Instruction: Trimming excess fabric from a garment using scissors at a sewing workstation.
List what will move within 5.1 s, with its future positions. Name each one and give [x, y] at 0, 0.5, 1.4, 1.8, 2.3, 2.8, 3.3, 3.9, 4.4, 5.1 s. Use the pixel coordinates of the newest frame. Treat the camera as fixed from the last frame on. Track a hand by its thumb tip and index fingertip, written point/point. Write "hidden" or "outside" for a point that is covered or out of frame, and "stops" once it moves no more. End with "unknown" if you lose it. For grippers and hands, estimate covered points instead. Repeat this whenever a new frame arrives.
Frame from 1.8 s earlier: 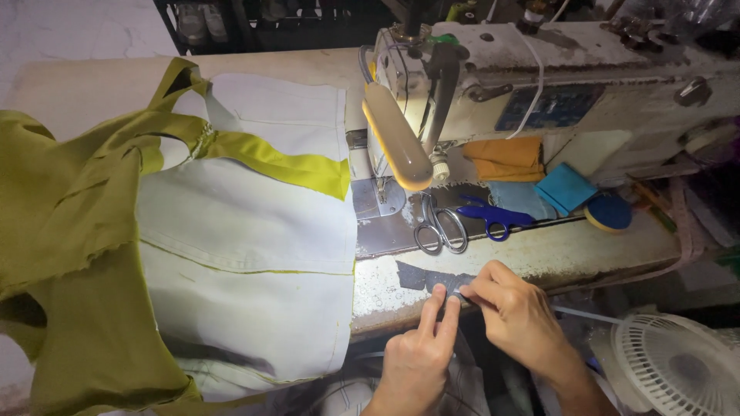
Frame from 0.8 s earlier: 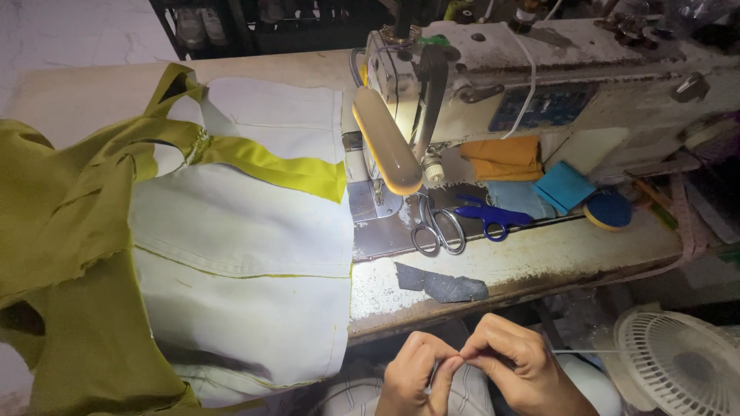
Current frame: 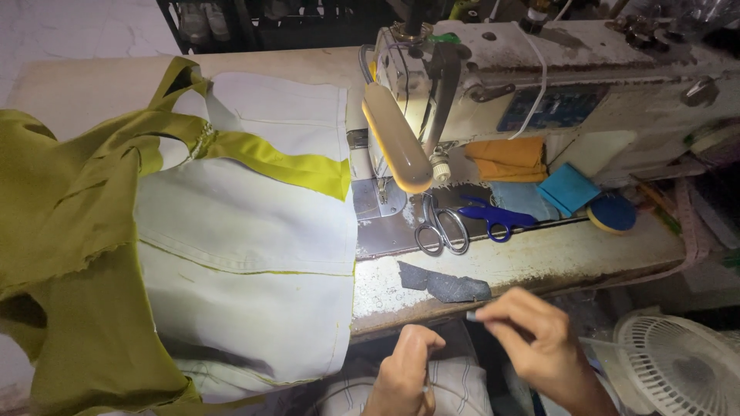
translucent white plastic boning strip: [578, 339] [542, 297] [538, 302] [557, 305] [566, 299] [561, 295] [561, 289] [557, 332] [548, 352] [527, 348]
dark gray sandpaper scrap: [444, 284] [433, 281] [429, 278] [432, 280] [436, 283] [427, 278] [424, 279] [445, 284] stops
left hand: [404, 379]/[440, 347] [424, 329]/[438, 298] [425, 327]/[438, 297] [422, 331]/[437, 298] [419, 334]/[437, 299] [420, 334]/[435, 300] [423, 335]/[436, 299] [400, 333]/[421, 312] [426, 350]/[422, 363] [431, 372]/[425, 386]
right hand: [487, 320]/[477, 321] [453, 281]/[444, 281] [443, 284]/[443, 295] [455, 295]/[447, 304] [468, 295]/[458, 302] [438, 293]/[443, 303] [443, 286]/[440, 291] [461, 316]/[464, 312] [484, 352]/[480, 346] [640, 314]/[643, 293]

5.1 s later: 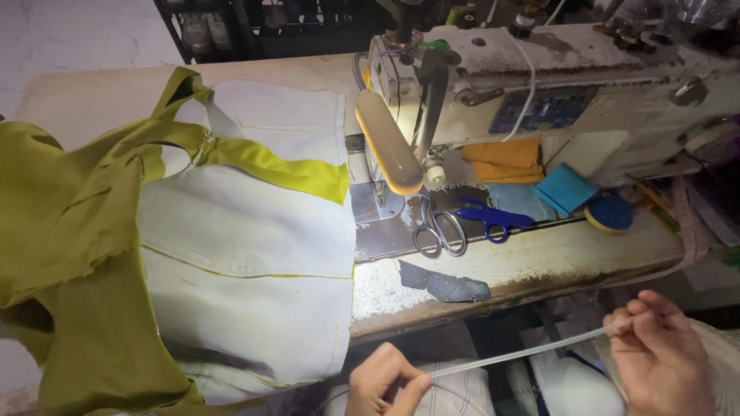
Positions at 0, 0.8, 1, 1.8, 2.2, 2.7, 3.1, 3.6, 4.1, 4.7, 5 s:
translucent white plastic boning strip: [526, 351] [555, 306] [557, 285] [533, 268] [536, 264] [537, 263] [536, 283] [534, 280] [543, 275] [532, 261] [536, 279]
dark gray sandpaper scrap: [443, 284] [435, 282] [430, 278] [424, 278] [430, 283] stops
left hand: [429, 375]/[423, 390] [424, 341]/[444, 307] [426, 343]/[440, 301] [418, 340]/[437, 301] [413, 340]/[436, 302] [416, 339]/[437, 301] [412, 346]/[433, 304] [414, 348]/[434, 307] [408, 349]/[434, 307] [412, 349]/[434, 308] [414, 354]/[434, 307]
right hand: [639, 316]/[642, 294] [470, 292]/[447, 287] [450, 287]/[446, 290] [445, 285]/[441, 294] [448, 278]/[442, 285] [445, 276]/[442, 283] [454, 294]/[446, 301] [458, 290]/[444, 294] [466, 290]/[442, 291] [454, 279]/[442, 288] [455, 289]/[445, 297]

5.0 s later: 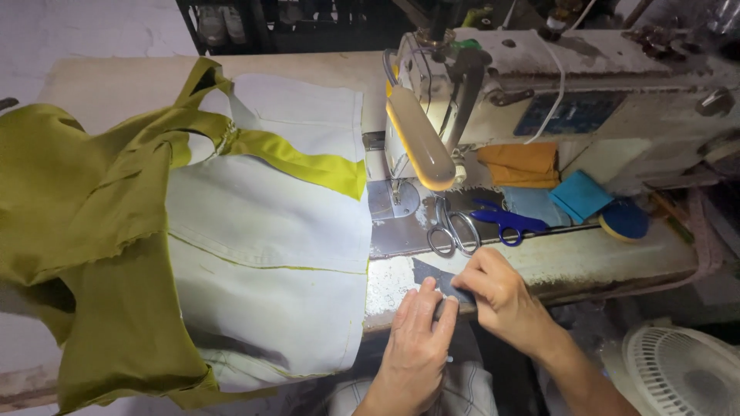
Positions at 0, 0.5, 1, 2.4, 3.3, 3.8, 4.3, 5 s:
translucent white plastic boning strip: [555, 275] [556, 283] hidden hidden hidden hidden hidden [571, 328]
dark gray sandpaper scrap: [445, 280] [443, 279] [437, 276] [422, 282] [430, 277] [432, 281] [439, 289] [455, 276]
left hand: [430, 344]/[452, 299] [431, 339]/[452, 298] [438, 332]/[452, 296] [439, 304]/[441, 307] [443, 300]/[445, 308] [439, 302]/[441, 311] [438, 304]/[440, 312] [443, 319]/[453, 311]

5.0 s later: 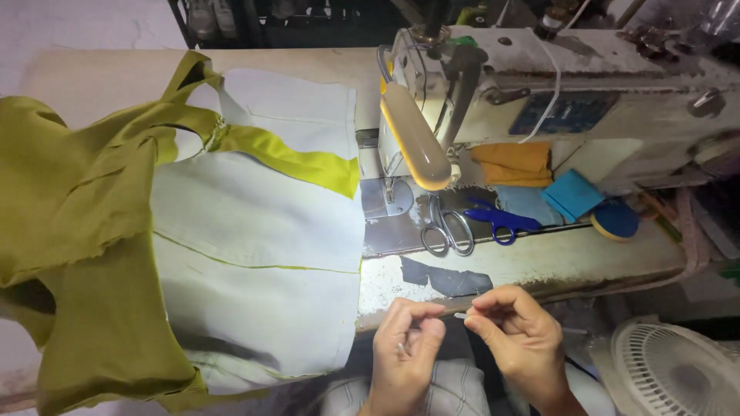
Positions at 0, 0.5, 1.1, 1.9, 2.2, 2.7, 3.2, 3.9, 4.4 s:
translucent white plastic boning strip: [562, 329] [562, 327] [564, 312] [561, 314] [563, 305] [557, 327] [557, 342] [563, 329] [562, 330]
left hand: [434, 321]/[444, 313] [457, 326]/[458, 319] [429, 336]/[441, 299] [435, 324]/[447, 288] [438, 328]/[447, 288] stops
right hand: [469, 318]/[478, 306] [465, 326]/[471, 319] [473, 291]/[463, 291] [486, 296]/[460, 294] [483, 290]/[461, 290] [468, 287]/[458, 283] [474, 291]/[462, 291] [487, 296]/[466, 287] [488, 292]/[465, 289]

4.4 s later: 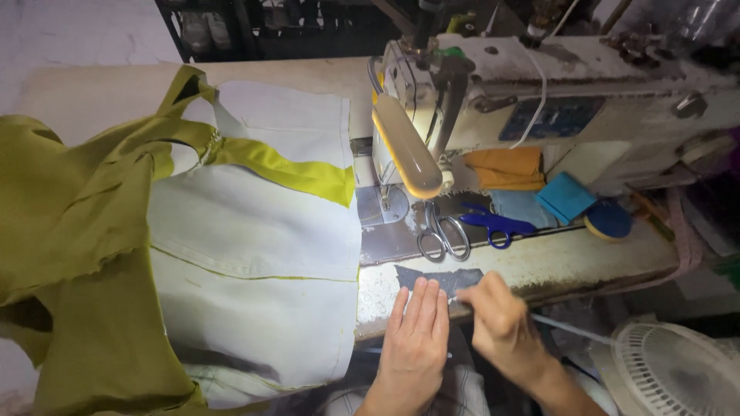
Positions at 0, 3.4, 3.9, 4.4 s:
translucent white plastic boning strip: [558, 325] hidden [556, 362] [564, 340]
dark gray sandpaper scrap: [442, 278] [415, 264] [463, 263] [472, 263]
right hand: [485, 290]/[462, 288] [442, 292]/[415, 273] [473, 357]/[469, 357] [511, 308]/[498, 291]

